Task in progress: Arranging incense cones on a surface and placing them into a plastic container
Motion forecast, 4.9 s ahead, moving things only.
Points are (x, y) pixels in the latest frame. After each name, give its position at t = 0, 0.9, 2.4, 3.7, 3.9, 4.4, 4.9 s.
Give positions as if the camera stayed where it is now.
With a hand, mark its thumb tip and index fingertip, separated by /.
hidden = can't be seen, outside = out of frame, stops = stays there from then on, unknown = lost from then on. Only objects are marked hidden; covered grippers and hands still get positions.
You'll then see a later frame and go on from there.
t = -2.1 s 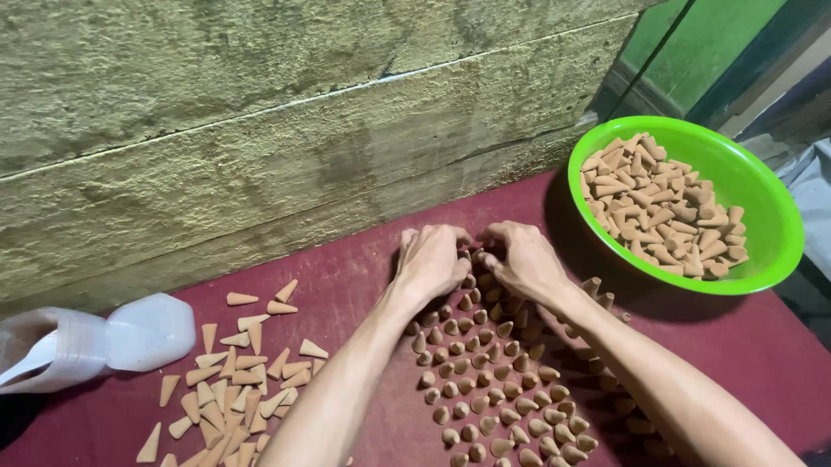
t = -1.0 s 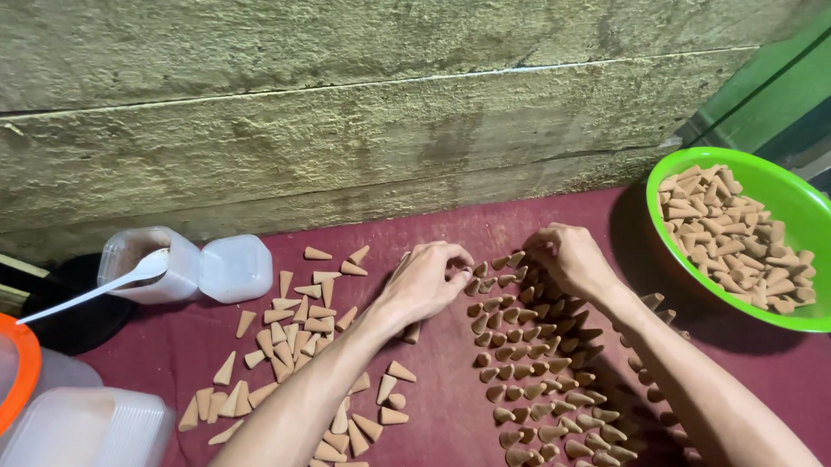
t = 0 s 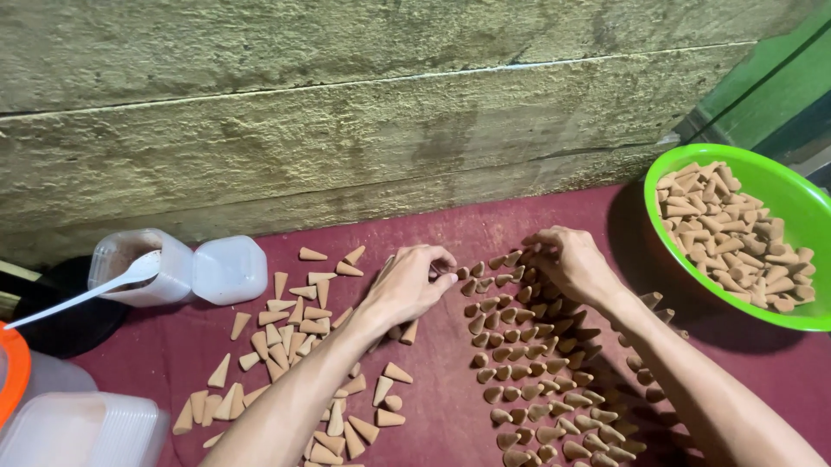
tan incense cone: (312, 254) hidden (528, 245) (559, 253) stops
tan incense cone: hidden hidden hidden hidden hidden (491, 338) (559, 344)
left hand: (447, 280)/(451, 269) (320, 269)/(325, 246) (439, 260)/(437, 250) (461, 280)/(456, 267) (465, 283)/(466, 271) (493, 346)/(493, 318) (462, 373)/(461, 370)
right hand: (532, 262)/(520, 247) (454, 297)/(441, 276) (522, 251)/(527, 244) (560, 254)/(567, 242) (553, 254)/(566, 246) (492, 351)/(493, 327) (577, 361)/(580, 343)

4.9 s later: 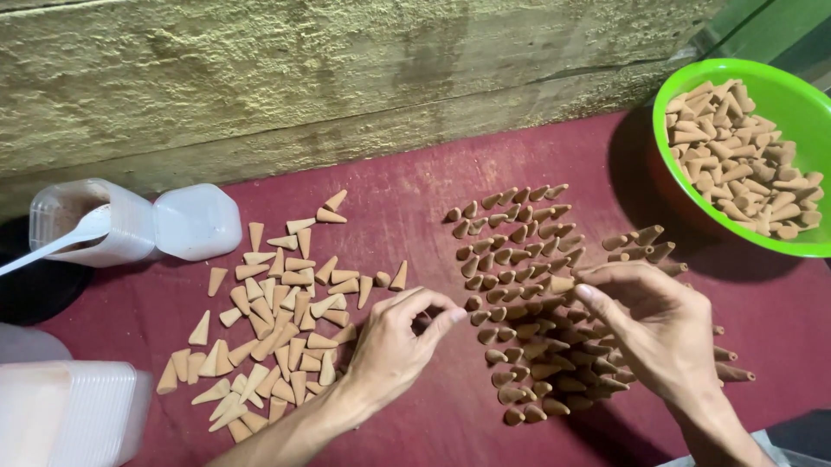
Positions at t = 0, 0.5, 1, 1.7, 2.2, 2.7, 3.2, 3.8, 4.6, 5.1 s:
tan incense cone: (561, 283) (463, 241) (439, 218) stops
tan incense cone: (399, 276) (399, 276) (402, 274) (421, 253) (449, 233) (446, 234) (442, 241) stops
tan incense cone: hidden hidden hidden hidden hidden hidden (400, 284) (374, 286) hidden hidden
left hand: (458, 317)/(457, 314) (410, 301)/(400, 272) (411, 287)/(398, 277) (423, 269)/(424, 253) (447, 251)/(449, 235) (447, 250)/(448, 235) (365, 266)/(371, 256) (367, 303)/(375, 279) (334, 279)/(333, 261) (335, 271)/(332, 253)
right hand: (579, 299)/(583, 280) (466, 250)/(465, 243) (446, 222)/(447, 218) (447, 220)/(446, 207) (508, 245)/(504, 222) (507, 281)/(505, 264) (441, 307)/(452, 298) (396, 320)/(401, 307) (369, 350)/(368, 326) (356, 341)/(340, 326)

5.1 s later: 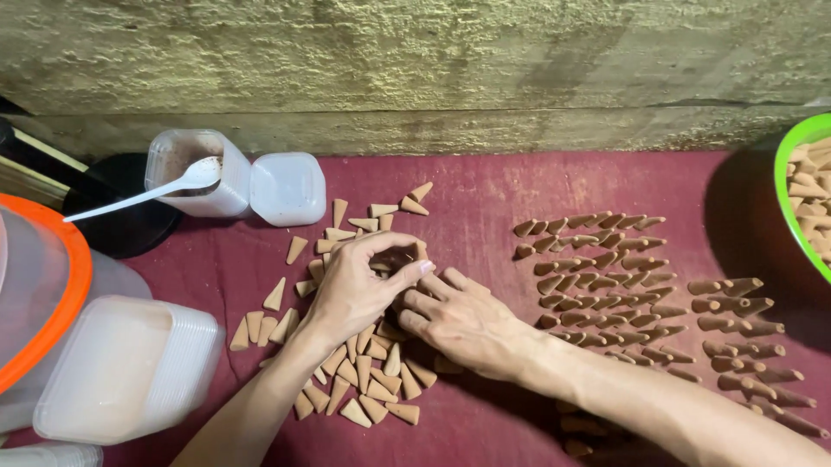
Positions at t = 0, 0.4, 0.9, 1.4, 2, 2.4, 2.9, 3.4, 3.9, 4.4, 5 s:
tan incense cone: (421, 252) (442, 259) (519, 298) (521, 296) (530, 286) (538, 285) (538, 284) (535, 288) hidden hidden hidden
tan incense cone: hidden hidden hidden hidden hidden hidden hidden (478, 286) (478, 286) (423, 275) (495, 314)
left hand: (426, 263)/(424, 244) (444, 270)/(447, 254) (514, 313)/(523, 297) (518, 309)/(524, 297) (528, 312)/(533, 295) (533, 311)/(539, 294) (530, 308)/(534, 293) (499, 296)/(497, 277) (390, 290)/(394, 271) (328, 297)/(333, 281) (359, 309)/(355, 274)
right hand: (422, 335)/(408, 317) (483, 314)/(491, 304) (539, 281)/(543, 268) (540, 280)/(545, 268) (552, 276)/(560, 257) (566, 282)/(578, 271) (572, 287)/(580, 273) (564, 299)/(571, 289) (461, 304)/(463, 290) (441, 288)/(448, 271) (524, 331)/(500, 296)

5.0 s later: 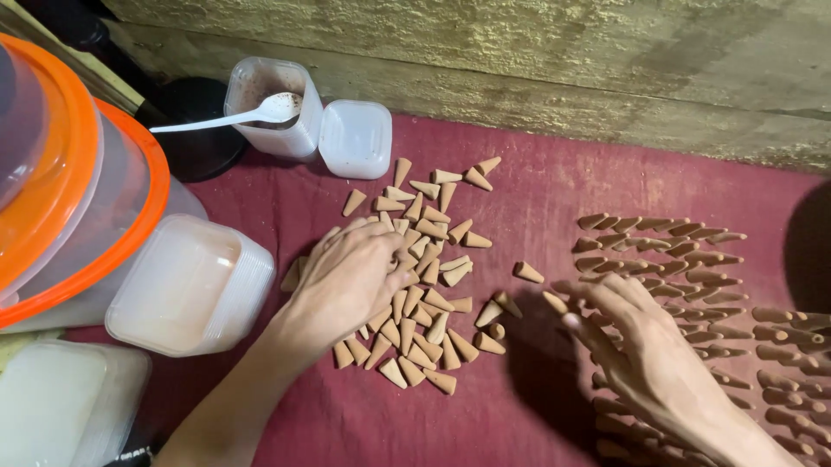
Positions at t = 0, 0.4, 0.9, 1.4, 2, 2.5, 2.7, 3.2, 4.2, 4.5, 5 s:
tan incense cone: (554, 302) (573, 328) (606, 309) (593, 299) (595, 301) hidden hidden hidden hidden hidden hidden
tan incense cone: hidden hidden (474, 267) (564, 325) (577, 322) (605, 318) (604, 318) (596, 318) hidden hidden hidden
left hand: (409, 274)/(408, 238) (391, 275)/(391, 278) (475, 307)/(471, 306) (564, 336)/(565, 324) (578, 333)/(579, 320) (593, 324)/(597, 316) (595, 326)/(597, 314) (583, 328)/(582, 297) (412, 336)/(402, 306) (399, 304)/(396, 291) (414, 289)/(411, 276)
right hand: (579, 325)/(558, 285) (575, 355)/(583, 334) (608, 325)/(606, 296) (595, 307)/(594, 289) (595, 307)/(616, 292) (670, 360)/(693, 361) (672, 371)/(692, 365) (649, 411)/(673, 402) (473, 400)/(477, 366) (446, 345)/(452, 313) (435, 339)/(444, 329)

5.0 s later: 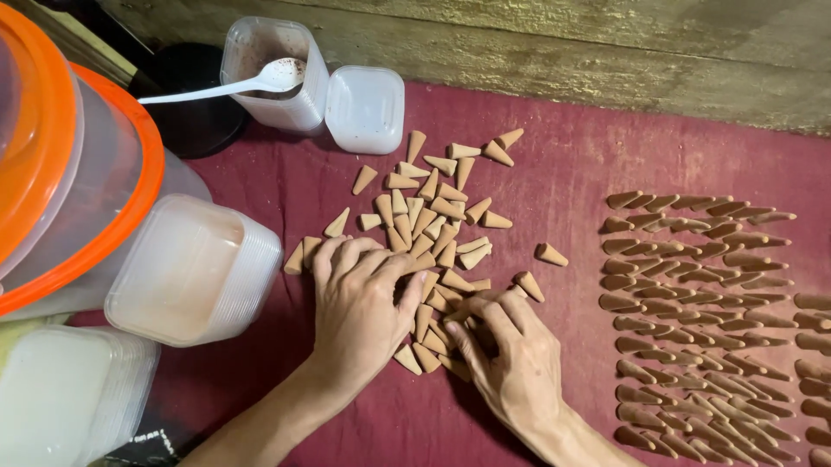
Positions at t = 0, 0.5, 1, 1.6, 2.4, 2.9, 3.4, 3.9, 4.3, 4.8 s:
tan incense cone: (470, 322) (496, 309) (488, 315) (468, 334) (646, 323) (618, 326) stops
tan incense cone: hidden hidden (460, 297) (461, 303) (489, 343) (556, 376) (549, 376) (549, 376) (548, 376) (602, 387)
left hand: (427, 271)/(424, 256) (428, 278)/(415, 260) (462, 308)/(464, 298) (466, 316)/(461, 302) (496, 349)/(503, 330) (564, 388)/(572, 371) (553, 387)/(558, 370) (554, 386)/(558, 370) (553, 387)/(557, 369) (578, 397)/(610, 375)
right hand: (449, 323)/(459, 313) (488, 317)/(494, 305) (484, 326)/(483, 306) (460, 347)/(474, 316) (660, 344)/(683, 319) (616, 337)/(626, 329) (612, 336)/(619, 326) (610, 335)/(626, 327) (611, 340)/(623, 326) (600, 424)/(613, 387)

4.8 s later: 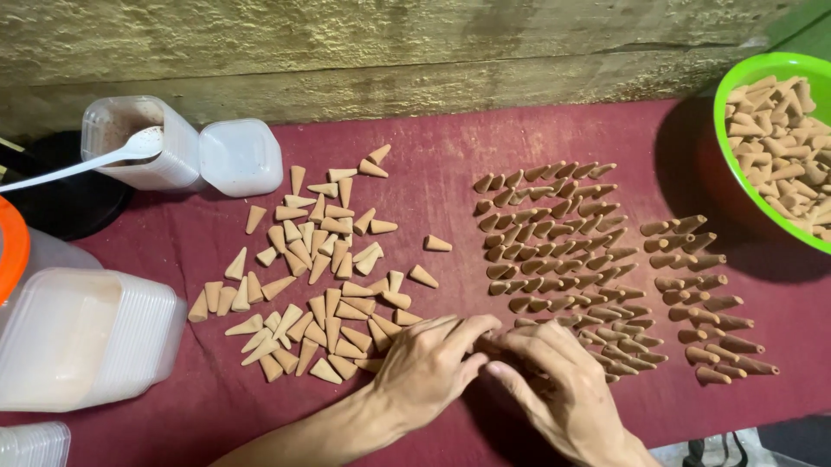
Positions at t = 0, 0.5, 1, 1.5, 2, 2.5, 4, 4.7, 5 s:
tan incense cone: (490, 341) (506, 318) (506, 308) (502, 307) (499, 306) (499, 306) (499, 306) (499, 306) hidden
tan incense cone: hidden hidden hidden hidden hidden hidden (382, 278) (382, 285) (506, 308)
tan incense cone: hidden hidden hidden hidden hidden hidden (360, 302) (357, 297) (427, 346)
left hand: (481, 359)/(493, 329) (429, 325)/(420, 294) (393, 319)/(385, 296) (386, 316)/(379, 289) (361, 305)/(342, 247) (350, 292)/(350, 277) (368, 308)/(364, 291) (365, 304)/(368, 289) (435, 359)/(439, 334)
right hand: (491, 373)/(495, 338) (523, 332)/(524, 308) (511, 321)/(516, 304) (505, 328)/(518, 299) (421, 384)/(427, 355) (376, 302)/(374, 276) (383, 288)/(378, 270) (381, 292)/(381, 273) (506, 325)/(514, 293)

